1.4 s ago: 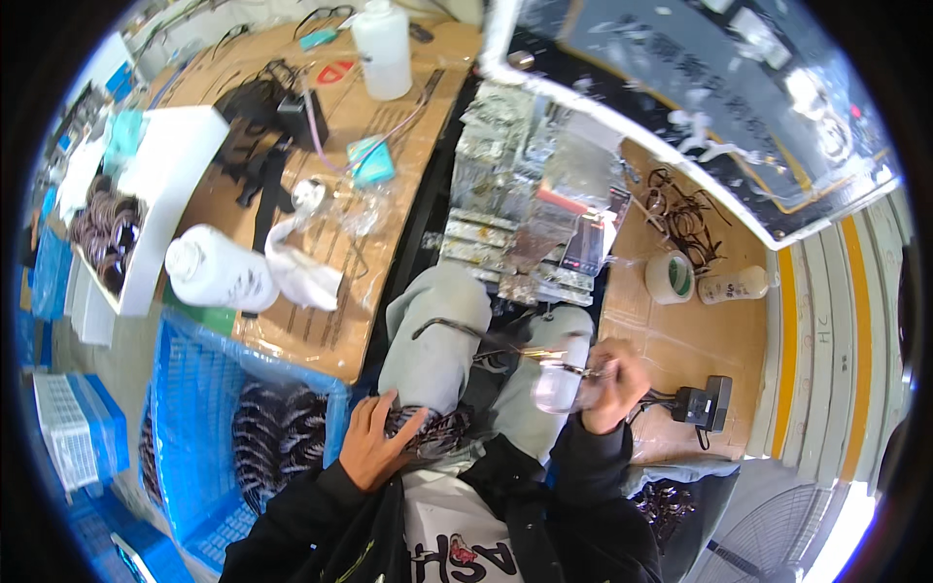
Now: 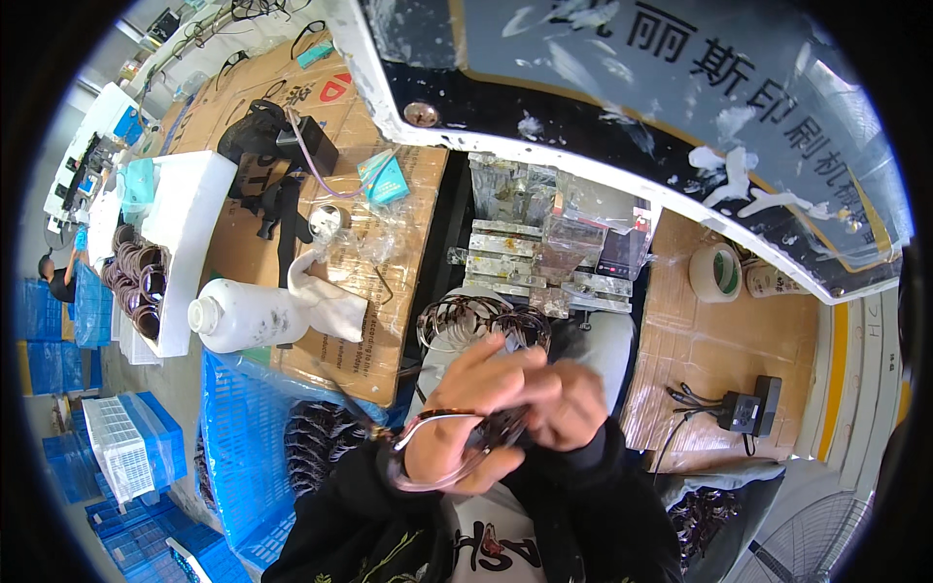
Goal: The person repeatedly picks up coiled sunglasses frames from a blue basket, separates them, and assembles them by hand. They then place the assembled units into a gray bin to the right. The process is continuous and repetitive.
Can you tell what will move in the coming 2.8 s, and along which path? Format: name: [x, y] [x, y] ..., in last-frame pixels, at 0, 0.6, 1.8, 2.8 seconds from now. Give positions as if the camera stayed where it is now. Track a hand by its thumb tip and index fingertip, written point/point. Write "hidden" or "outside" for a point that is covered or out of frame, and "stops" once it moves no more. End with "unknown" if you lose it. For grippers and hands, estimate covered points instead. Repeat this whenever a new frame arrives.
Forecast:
pink-tinted sunglasses: [426, 452] [288, 454] [415, 376] [302, 358]
dark-framed sunglasses: [503, 426] [521, 451] [485, 374] [602, 242]
left hand: [517, 457]/[514, 358] [343, 482]/[323, 378] [524, 410]/[482, 298] [381, 358]/[347, 293]
right hand: [540, 391]/[537, 387] [587, 416]/[586, 408] [527, 352]/[532, 336] [651, 224]/[645, 223]

